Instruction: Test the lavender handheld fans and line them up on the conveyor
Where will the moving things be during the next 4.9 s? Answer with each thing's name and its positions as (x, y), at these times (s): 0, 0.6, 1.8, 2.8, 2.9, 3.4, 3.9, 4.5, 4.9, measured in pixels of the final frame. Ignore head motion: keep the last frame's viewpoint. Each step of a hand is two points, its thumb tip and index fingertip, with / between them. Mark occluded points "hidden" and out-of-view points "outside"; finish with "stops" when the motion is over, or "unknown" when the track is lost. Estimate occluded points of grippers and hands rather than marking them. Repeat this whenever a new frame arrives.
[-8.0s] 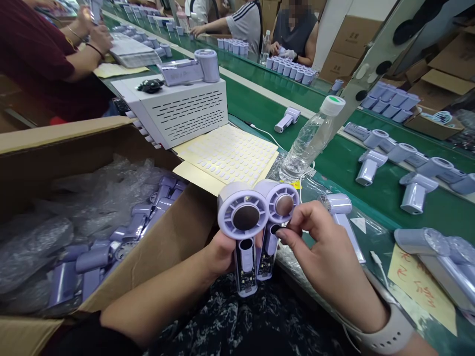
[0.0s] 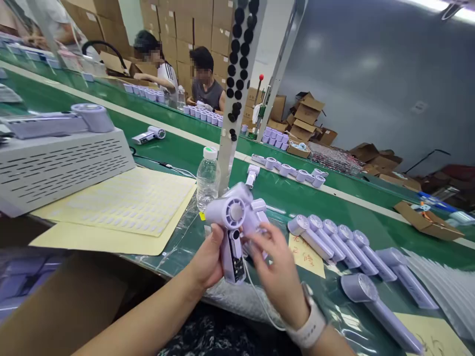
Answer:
lavender handheld fan: (232, 232) (199, 231) (251, 263) (254, 258) (251, 259) (248, 264) (252, 257) (253, 260) (255, 260)
lavender handheld fan: (254, 220) (225, 221) (271, 233) (295, 265) (294, 266) (290, 277) (288, 273) (293, 276) (296, 279)
white charging cable: (263, 309) (276, 338) hidden (283, 324) (283, 324) (283, 324) (283, 324) hidden hidden
left hand: (212, 225)/(239, 226) (168, 228)/(217, 227) (243, 273)/(251, 251) (264, 285)/(265, 253) (262, 287)/(265, 255) (260, 274)/(258, 259) (263, 271)/(257, 262) (263, 289)/(259, 261) (266, 287)/(259, 265)
right hand: (257, 243)/(248, 231) (273, 258)/(276, 263) (272, 267)/(271, 243) (292, 277)/(284, 260) (292, 278)/(283, 262) (288, 278)/(279, 270) (286, 277)/(279, 266) (291, 278)/(284, 273) (296, 276)/(286, 274)

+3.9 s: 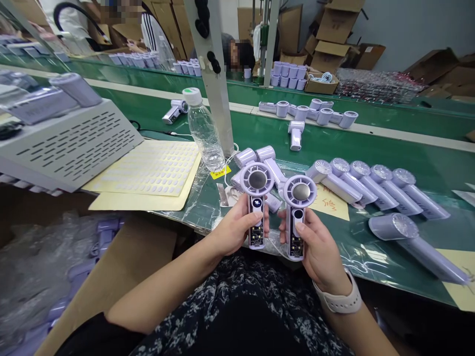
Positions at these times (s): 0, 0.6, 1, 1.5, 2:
lavender handheld fan: (256, 202) (257, 204) (260, 204) (264, 206) (258, 213)
lavender handheld fan: (298, 214) (303, 216) (306, 219) (308, 221) (300, 218)
left hand: (266, 212)/(263, 206) (267, 228)/(265, 206) (271, 226)/(265, 209) (279, 226)/(265, 207) (262, 218)/(271, 207)
right hand: (294, 217)/(288, 209) (300, 218)/(294, 214) (306, 215)/(296, 215) (318, 213)/(298, 216) (314, 212)/(298, 213)

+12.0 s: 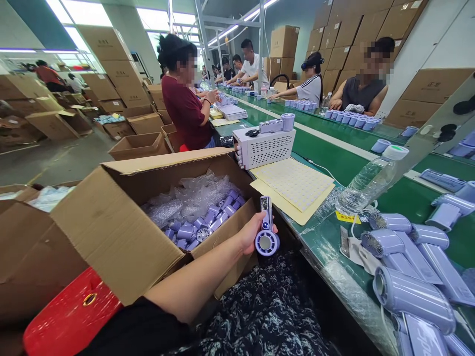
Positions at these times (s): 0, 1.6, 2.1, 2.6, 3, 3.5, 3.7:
lavender handheld fan: hidden hidden hidden (351, 227) (361, 228) (440, 274) (398, 245)
lavender handheld fan: hidden hidden outside outside outside outside (472, 252)

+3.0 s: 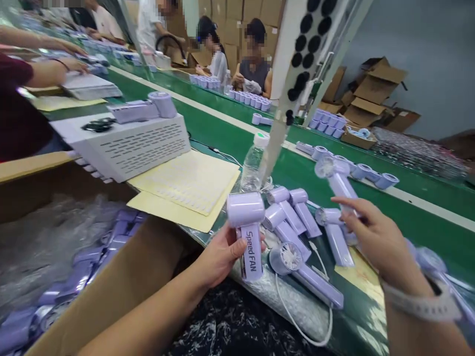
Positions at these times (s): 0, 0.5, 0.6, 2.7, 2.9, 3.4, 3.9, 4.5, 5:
lavender handheld fan: (249, 232) (295, 264) (270, 247) (252, 249) (247, 238) (249, 258) (302, 309) (287, 253) (289, 252)
lavender handheld fan: (340, 184) (332, 268) (304, 248) (289, 251) (285, 238) (289, 248) (395, 326) (378, 335) (368, 318)
white charging cable: (303, 334) (303, 334) (303, 334) (253, 326) (256, 315) (253, 321) (278, 340) outside outside
left hand: (251, 242)/(255, 231) (302, 272)/(305, 258) (274, 257)/(277, 243) (219, 223)/(260, 242) (219, 217)/(259, 240) (215, 250)/(264, 256) (290, 320)/(288, 260) (308, 287)/(300, 244) (301, 285)/(299, 247)
right hand: (342, 210)/(332, 201) (319, 303)/(299, 272) (311, 294)/(308, 265) (274, 314)/(254, 311) (277, 306)/(259, 309) (275, 281)/(260, 293) (312, 310)/(300, 270) (341, 338)/(319, 300) (334, 313)/(318, 291)

